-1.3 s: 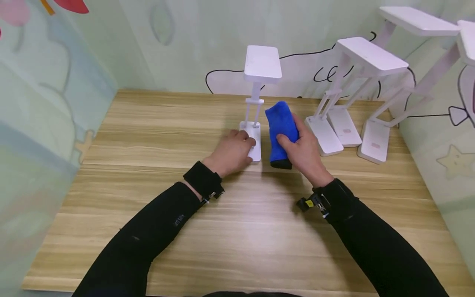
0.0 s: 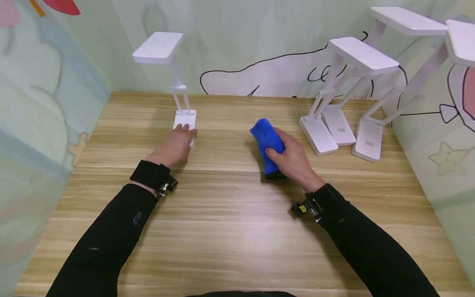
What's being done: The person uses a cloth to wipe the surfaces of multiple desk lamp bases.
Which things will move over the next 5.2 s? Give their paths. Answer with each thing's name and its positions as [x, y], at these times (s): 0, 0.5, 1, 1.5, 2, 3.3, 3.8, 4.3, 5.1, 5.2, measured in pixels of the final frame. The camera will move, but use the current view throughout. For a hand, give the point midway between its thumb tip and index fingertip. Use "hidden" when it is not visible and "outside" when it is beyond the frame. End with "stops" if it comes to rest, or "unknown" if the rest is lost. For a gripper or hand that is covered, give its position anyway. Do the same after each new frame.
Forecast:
blue cloth: [268, 145] [269, 145] [269, 146] [269, 146] [268, 141] [214, 151] [214, 152] [211, 153] [207, 154] [207, 154]
white folding desk lamp: [178, 87] [139, 85] [119, 85] stops
white folding desk lamp: [327, 91] [327, 91] [327, 91] [327, 91] [327, 91] [327, 92] [327, 92] [322, 93] [277, 99] [270, 100]
left hand: [196, 137] [167, 137] [149, 134] [146, 134] [200, 128] [218, 141] [217, 141] [216, 143] [212, 144] [211, 145]
right hand: [275, 138] [276, 138] [276, 138] [276, 138] [277, 139] [317, 137] [318, 140] [302, 144] [269, 155] [265, 155]

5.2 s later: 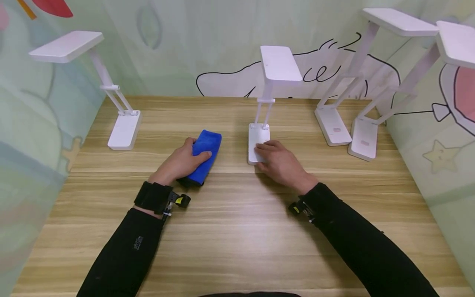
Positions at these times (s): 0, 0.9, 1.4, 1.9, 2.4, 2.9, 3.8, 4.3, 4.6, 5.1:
blue cloth: [204, 156] [208, 157] [225, 158] [242, 159] [252, 154] [257, 154] [248, 133] [248, 135] [249, 135] [249, 139]
white folding desk lamp: [266, 101] [249, 99] [249, 99] [249, 99] [249, 99] [249, 99] [252, 104] stops
left hand: [208, 146] [213, 145] [232, 144] [246, 142] [247, 139] [251, 145] [251, 160] stops
right hand: [262, 156] [249, 155] [259, 140] [263, 137] [260, 144] [265, 142] [251, 135] [252, 139] [253, 137] [254, 141]

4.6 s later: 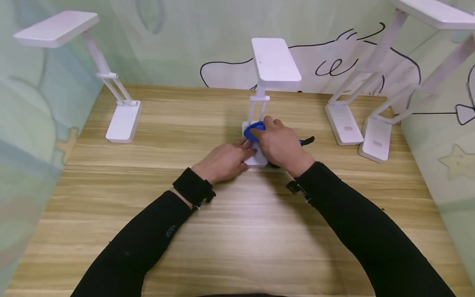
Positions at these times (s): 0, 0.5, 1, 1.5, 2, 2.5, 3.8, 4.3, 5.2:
blue cloth: [255, 132] [256, 136] [256, 137] [280, 137] [259, 140] [259, 138] [264, 142] [264, 143] [269, 144]
left hand: [256, 159] [257, 158] [257, 158] [252, 163] [256, 158] [256, 158] [255, 134] stops
right hand: [260, 134] [261, 139] [263, 141] [258, 130] [259, 143] [261, 140] [263, 144] [264, 144] [268, 142]

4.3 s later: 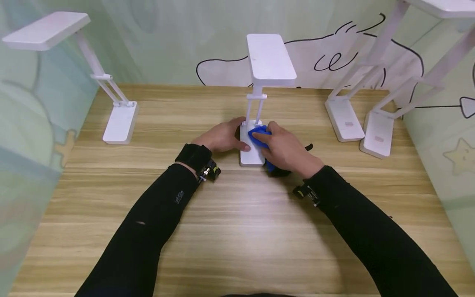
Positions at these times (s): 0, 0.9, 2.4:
blue cloth: [262, 141] [267, 143] [257, 155]
right hand: [262, 142] [266, 140] [260, 163]

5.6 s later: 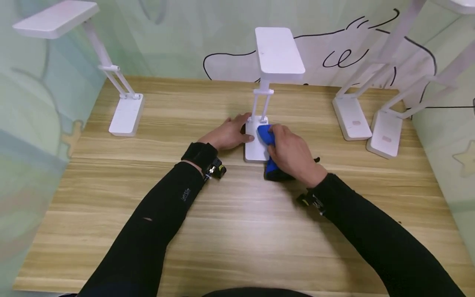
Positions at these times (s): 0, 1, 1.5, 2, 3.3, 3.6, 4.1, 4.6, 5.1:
blue cloth: [269, 147] [257, 161] [263, 165] [257, 161] [267, 145] [268, 142] [275, 173] [279, 161] [256, 151]
right hand: [276, 138] [260, 157] [265, 171] [267, 158] [268, 139] [271, 133] [272, 169] [282, 141] [270, 136]

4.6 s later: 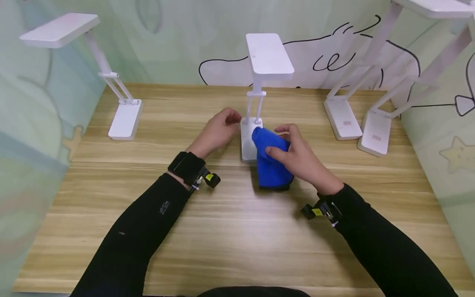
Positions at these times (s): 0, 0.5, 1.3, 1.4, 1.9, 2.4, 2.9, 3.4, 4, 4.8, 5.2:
blue cloth: [272, 160] [250, 151] [224, 109] [227, 106] [245, 114] [232, 124] [242, 118] [233, 135] [239, 147] [246, 160] [247, 143]
left hand: [247, 122] [254, 127] [227, 106] [229, 103] [249, 114] [236, 123] [248, 118] [236, 129] [242, 130] [254, 157] [254, 140]
right hand: [275, 141] [263, 136] [265, 145] [262, 149] [261, 152] [261, 153] [259, 153] [258, 154] [259, 151] stops

